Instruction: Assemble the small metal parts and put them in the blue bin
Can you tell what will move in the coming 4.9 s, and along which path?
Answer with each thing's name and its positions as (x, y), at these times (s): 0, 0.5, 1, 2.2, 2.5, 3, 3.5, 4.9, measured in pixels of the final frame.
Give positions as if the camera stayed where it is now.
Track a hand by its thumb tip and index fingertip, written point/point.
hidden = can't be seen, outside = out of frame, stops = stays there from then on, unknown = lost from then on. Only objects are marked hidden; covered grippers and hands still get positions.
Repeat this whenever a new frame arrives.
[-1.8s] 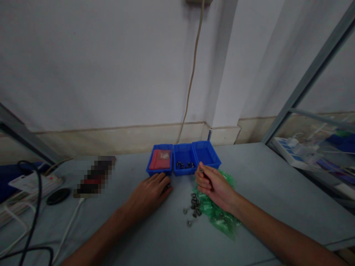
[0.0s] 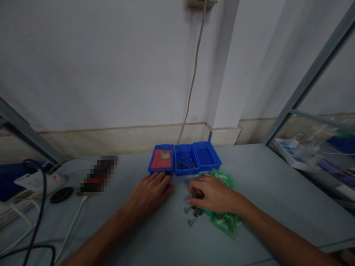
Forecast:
left hand: (172, 186)/(170, 184) (194, 234)/(195, 209) (178, 199)/(177, 199) (183, 198)/(187, 193) (185, 198)/(189, 196) (187, 200)/(185, 197) (186, 202)/(184, 199) (186, 199)/(187, 200)
right hand: (190, 205)/(194, 197) (189, 195)/(192, 193) (187, 207)/(192, 195) (192, 194)/(194, 192) (192, 192)/(194, 193) (190, 191)/(191, 192) (193, 196)/(193, 193) (191, 192)/(193, 193)

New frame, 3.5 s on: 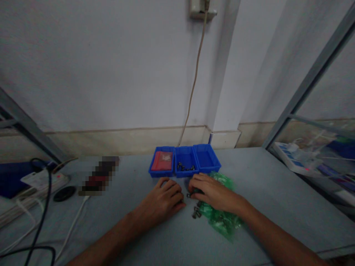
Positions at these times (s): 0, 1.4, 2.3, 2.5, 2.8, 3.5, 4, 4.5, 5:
left hand: (185, 203)/(183, 201) (185, 200)/(186, 201) (189, 204)/(187, 205) (188, 208)/(189, 204) (184, 206)/(185, 204) (185, 205)/(187, 204) (193, 220)/(195, 216) (194, 220)/(190, 222) (194, 218)/(191, 220)
right hand: (192, 197)/(192, 195) (191, 193)/(192, 194) (198, 210)/(200, 208) (198, 214)/(200, 207) (202, 205)/(200, 206) (198, 201)/(199, 202) (199, 216)/(202, 215) (202, 218)/(199, 221) (205, 207)/(201, 210)

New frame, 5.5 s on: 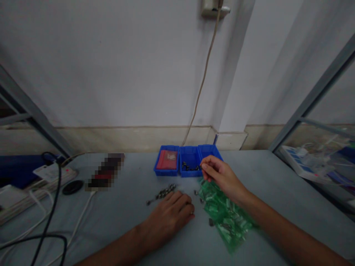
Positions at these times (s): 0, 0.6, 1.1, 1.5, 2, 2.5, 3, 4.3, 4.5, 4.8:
small metal part: (201, 166) (205, 166) (204, 167) (206, 166) (207, 165) (206, 165) (206, 167) (206, 167) (203, 170) (201, 173)
left hand: (194, 214)/(193, 213) (204, 232)/(209, 227) (201, 220)/(199, 220) (199, 213)/(198, 210) (199, 211)/(209, 204) (195, 205)/(193, 205) (185, 195)/(183, 194) (181, 192)/(179, 189) stops
right hand: (202, 164)/(201, 168) (205, 164)/(207, 166) (204, 167)/(206, 167) (205, 165)/(206, 167) (205, 164)/(207, 166) (205, 165)/(206, 168) (205, 165)/(206, 169) (206, 166)/(207, 170) (202, 171)/(205, 172) (199, 174)/(202, 172)

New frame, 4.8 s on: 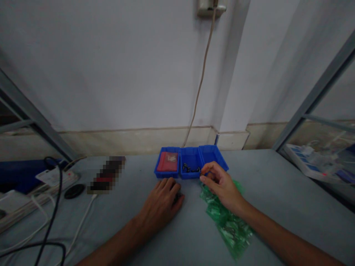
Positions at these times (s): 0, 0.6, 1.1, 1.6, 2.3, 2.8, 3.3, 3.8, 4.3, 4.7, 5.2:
small metal part: (201, 175) (207, 169) (200, 177) (207, 168) (201, 176) (204, 173) (201, 173) (199, 176) (204, 169) (199, 180) (204, 171)
right hand: (200, 176)/(203, 174) (207, 170)/(205, 169) (201, 179)/(200, 177) (208, 167)/(205, 169) (202, 178)/(199, 177) (205, 172)/(201, 174) (201, 177)/(199, 174) (201, 175)/(195, 175) (205, 170)/(203, 163) (200, 182)/(199, 180) (206, 169)/(202, 168)

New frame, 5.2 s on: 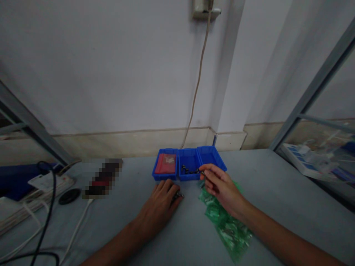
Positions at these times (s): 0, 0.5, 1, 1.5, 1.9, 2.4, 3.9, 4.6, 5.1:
small metal part: (202, 172) (206, 171) (197, 182) (198, 182) (203, 173) (197, 179) hidden hidden hidden
small metal part: hidden hidden hidden hidden hidden hidden (189, 200) (198, 179) (204, 174)
right hand: (204, 171)/(200, 170) (206, 170)/(204, 171) (196, 185)/(198, 181) (199, 180)/(194, 185) (204, 173)/(202, 177) (196, 182)/(196, 178) (189, 205)/(189, 202) (195, 179)/(199, 187) (202, 170)/(208, 182)

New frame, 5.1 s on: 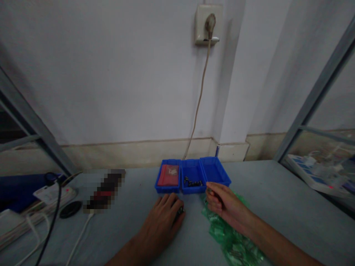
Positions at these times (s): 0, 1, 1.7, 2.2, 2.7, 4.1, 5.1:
small metal part: (208, 187) (200, 193) (203, 185) (200, 194) (205, 185) (205, 184) (199, 194)
right hand: (206, 183)/(212, 195) (201, 193)/(202, 194) (204, 186)/(201, 183) (204, 195)/(198, 195) (206, 183)/(202, 186) (206, 182)/(203, 184) (201, 196)/(199, 193)

